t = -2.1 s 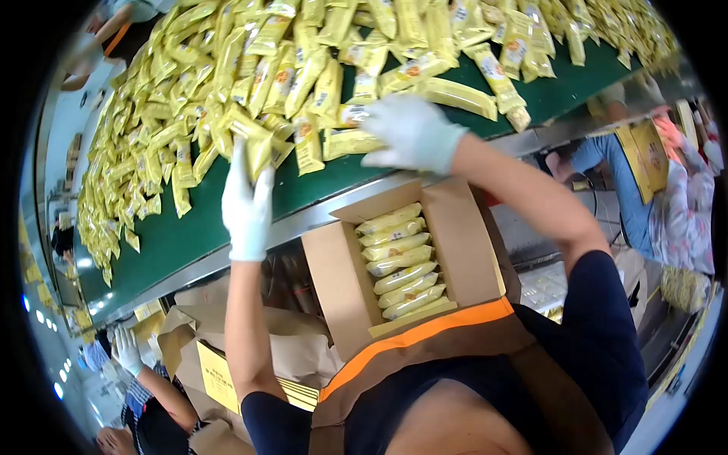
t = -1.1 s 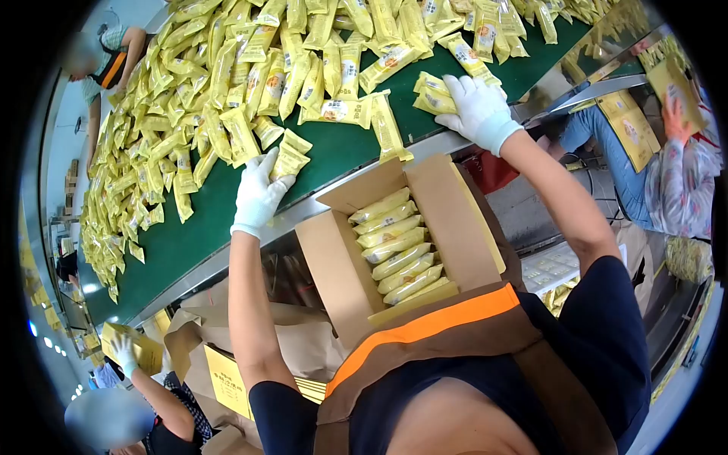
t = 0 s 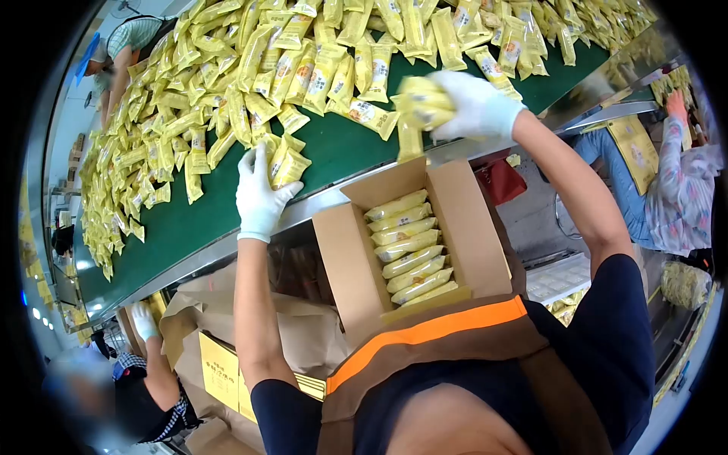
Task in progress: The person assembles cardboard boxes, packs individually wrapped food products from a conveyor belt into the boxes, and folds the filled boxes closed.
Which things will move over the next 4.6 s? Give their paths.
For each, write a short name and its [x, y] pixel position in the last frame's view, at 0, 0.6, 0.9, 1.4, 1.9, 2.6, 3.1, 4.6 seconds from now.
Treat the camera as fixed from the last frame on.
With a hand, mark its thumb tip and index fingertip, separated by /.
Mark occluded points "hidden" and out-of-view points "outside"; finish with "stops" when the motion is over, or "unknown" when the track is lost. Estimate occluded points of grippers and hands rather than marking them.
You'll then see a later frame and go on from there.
bunch of yellow snack packets: [424, 104] [486, 52] [487, 88] [407, 104] [407, 243] [415, 296] hidden hidden
bunch of yellow snack packets: [284, 162] [402, 110] [373, 135] [352, 149] [274, 156] [422, 222] hidden hidden
bunch of yellow snack packets: hidden hidden hidden hidden hidden hidden [383, 100] [429, 290]
bunch of yellow snack packets: hidden hidden hidden hidden hidden hidden [335, 90] [423, 227]
left hand: [299, 186]/[265, 143] [409, 146]/[384, 78] [376, 169]/[369, 106] [358, 176]/[335, 120] [298, 169]/[272, 123] [420, 242]/[428, 196] [339, 109]/[321, 70] [420, 245]/[417, 199]
right hand: [435, 134]/[429, 90] [473, 55]/[462, 45] [478, 68]/[460, 67] [410, 132]/[413, 79] [432, 245]/[385, 213] [436, 296]/[418, 285] [379, 111]/[373, 102] [466, 291]/[453, 278]

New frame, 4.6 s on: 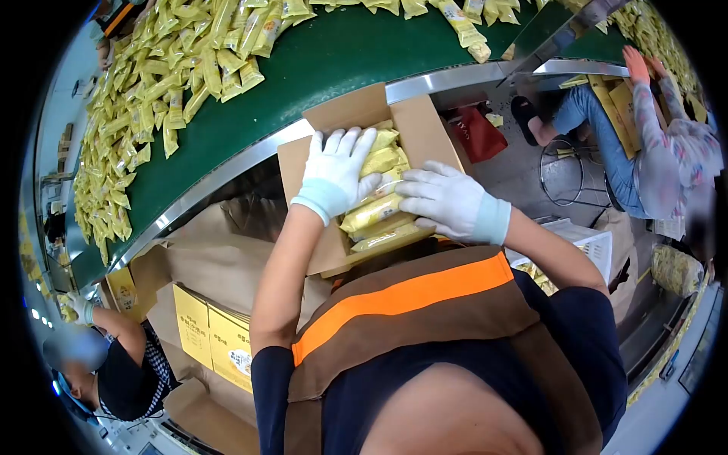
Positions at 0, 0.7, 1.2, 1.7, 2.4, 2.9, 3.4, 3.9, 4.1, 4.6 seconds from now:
yellow cardboard box: hidden hidden [383, 191] [371, 191] [378, 193] [376, 211] [368, 237] [389, 207] [364, 211] [348, 212]
left hand: [376, 175]/[371, 128] [283, 166]/[278, 148] [347, 206]/[329, 182] [321, 204]/[291, 188] [278, 206]/[273, 190] [273, 212]/[270, 187] [306, 282]/[353, 220] [375, 189]/[350, 147] [278, 200]/[286, 180] [330, 186]/[306, 145]
right hand: [422, 220]/[406, 204] [420, 177]/[417, 177] unknown

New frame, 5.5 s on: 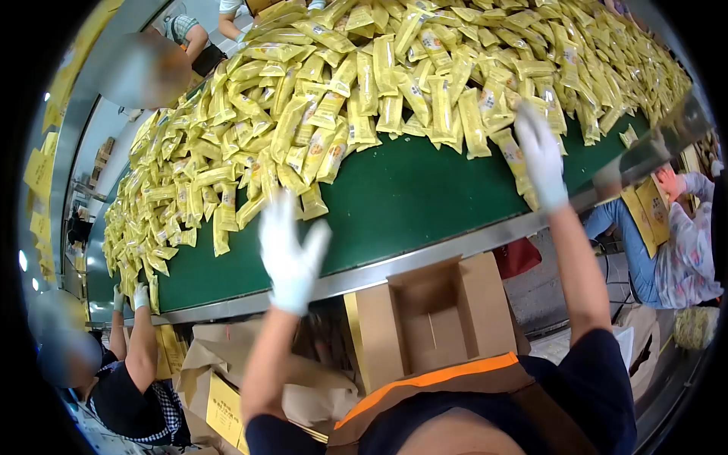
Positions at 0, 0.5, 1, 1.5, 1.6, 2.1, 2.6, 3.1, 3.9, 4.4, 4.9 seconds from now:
bunch of yellow snack packets: hidden hidden [461, 171] [443, 153] [440, 167] [391, 139] [469, 188] [392, 130] [444, 198] [477, 194] [460, 201]
bunch of yellow snack packets: hidden hidden [398, 243] [389, 184] [400, 187] [376, 215] [376, 213] [364, 202] [319, 201] [320, 217] [321, 215]
left hand: [325, 229]/[291, 196] [332, 198]/[317, 173] [388, 252]/[376, 216] [387, 202]/[377, 168] [388, 212]/[387, 177] [367, 232]/[360, 199] [371, 239]/[355, 192] [374, 227]/[344, 184] [338, 216]/[288, 182] [329, 244]/[302, 192] [329, 239]/[301, 193]
right hand: [519, 124]/[521, 105] [388, 169]/[374, 134] [465, 193]/[473, 166] [450, 151]/[462, 146] [451, 179]/[460, 166] [391, 158]/[395, 128] [475, 215]/[483, 169] [396, 149]/[390, 120] [458, 226]/[456, 181] [489, 203]/[483, 192] [455, 239]/[459, 197]

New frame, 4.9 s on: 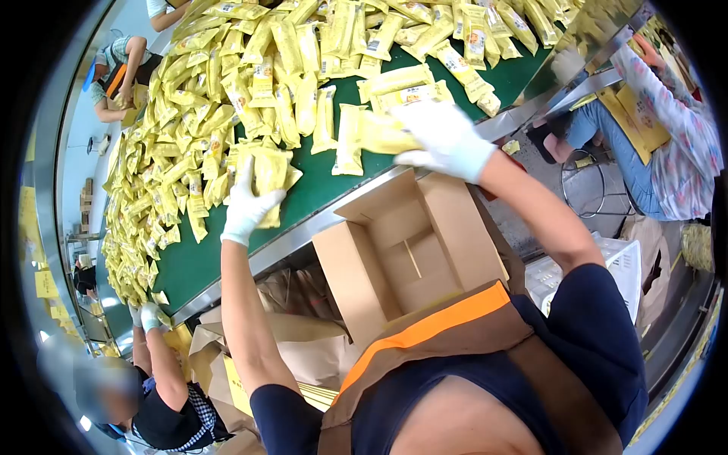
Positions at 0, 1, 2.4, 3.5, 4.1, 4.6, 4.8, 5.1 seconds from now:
bunch of yellow snack packets: [396, 119] [399, 109] [403, 277] [419, 283] stops
bunch of yellow snack packets: [271, 173] [275, 176] [256, 236] [402, 229] stops
bunch of yellow snack packets: hidden hidden hidden hidden [364, 151] [391, 167] [378, 144] [384, 131]
bunch of yellow snack packets: hidden hidden hidden hidden [261, 173] [292, 131] [321, 117] [306, 157]
left hand: [281, 192]/[250, 158] [291, 196]/[242, 158] [269, 277]/[258, 224] [428, 250]/[433, 232] [285, 197]/[276, 183] [295, 160]/[259, 127] [330, 128]/[297, 91] [292, 182]/[289, 142]
right hand: [401, 160]/[394, 116] [419, 136]/[411, 96] [434, 275]/[382, 256] [369, 308]/[349, 305] [308, 137]/[285, 129] [402, 163]/[384, 152] [392, 139]/[374, 125] [391, 141]/[392, 119]

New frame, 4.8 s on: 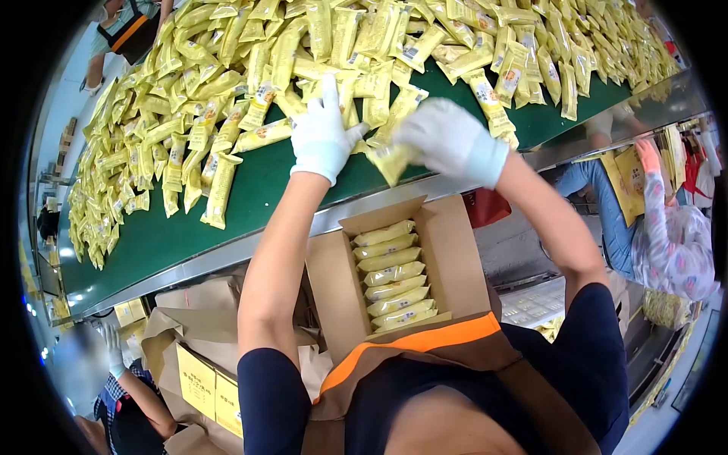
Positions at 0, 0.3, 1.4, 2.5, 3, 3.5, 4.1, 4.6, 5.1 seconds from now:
bunch of yellow snack packets: [394, 157] [400, 143] [395, 115] [417, 138] [390, 133] [395, 223] [393, 330] [401, 302] [401, 302]
bunch of yellow snack packets: [339, 111] [311, 151] [264, 131] [278, 176] [250, 193] [251, 205] [406, 259] [389, 248] [389, 248]
pair of yellow snack packets: hidden hidden hidden hidden hidden hidden hidden [322, 121] [357, 147]
left hand: [346, 126]/[322, 77] [290, 175]/[298, 130] [275, 162]/[248, 116] [290, 209]/[255, 147] [267, 223]/[228, 181] [262, 228]/[221, 175] [398, 285]/[416, 239] [287, 100]/[272, 74] [252, 121]/[241, 92]
right hand: [412, 156]/[399, 137] [408, 158]/[413, 135] [402, 151]/[404, 99] [439, 177]/[418, 123] [402, 164]/[385, 107] [417, 276]/[372, 208] [412, 341]/[384, 319] [294, 118]/[298, 72] [378, 172]/[364, 146]

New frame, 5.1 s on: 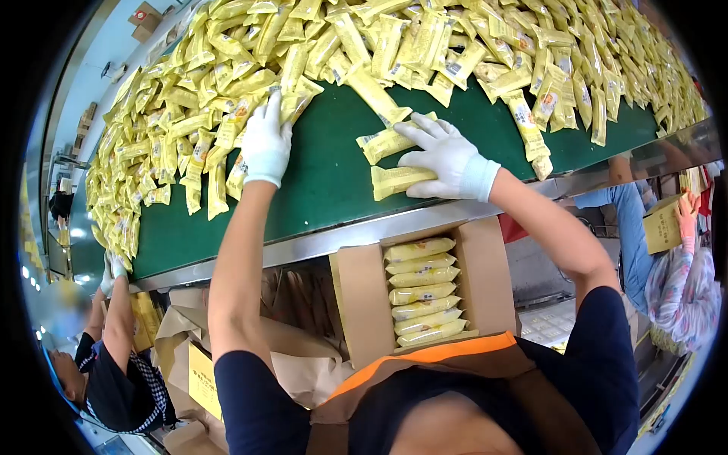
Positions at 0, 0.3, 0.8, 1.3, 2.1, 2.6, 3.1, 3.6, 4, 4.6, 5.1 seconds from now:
yellow cardboard box: [424, 290] [424, 290] [424, 290] [424, 290] [403, 430] hidden hidden hidden hidden hidden hidden
flat yellow cardboard box: hidden hidden hidden hidden [415, 286] [415, 286] [415, 286] [414, 296] [414, 298] [389, 313] [389, 313]
stack of flat yellow boxes: [207, 384] [207, 384] [207, 384] [207, 384] [207, 384] [207, 384] [207, 384] [207, 384] [207, 384] [251, 407] [259, 410]
pair of yellow snack packets: [398, 162] [393, 158] [409, 328] [435, 358] hidden hidden hidden hidden hidden hidden hidden
pair of yellow snack packets: [293, 102] [297, 114] [295, 239] [435, 267] hidden hidden hidden hidden hidden hidden hidden
left hand: [288, 124]/[278, 93] [308, 127]/[293, 109] [290, 253]/[301, 201] [446, 295]/[461, 256] [330, 272]/[317, 224] [319, 266]/[308, 218] [326, 273]/[311, 225] [353, 273]/[331, 262] [336, 287]/[330, 268] [223, 398]/[203, 406] [241, 429]/[244, 420]
right hand: [418, 189]/[405, 161] [417, 181]/[402, 156] [432, 345]/[413, 326] [457, 353]/[445, 346] unknown

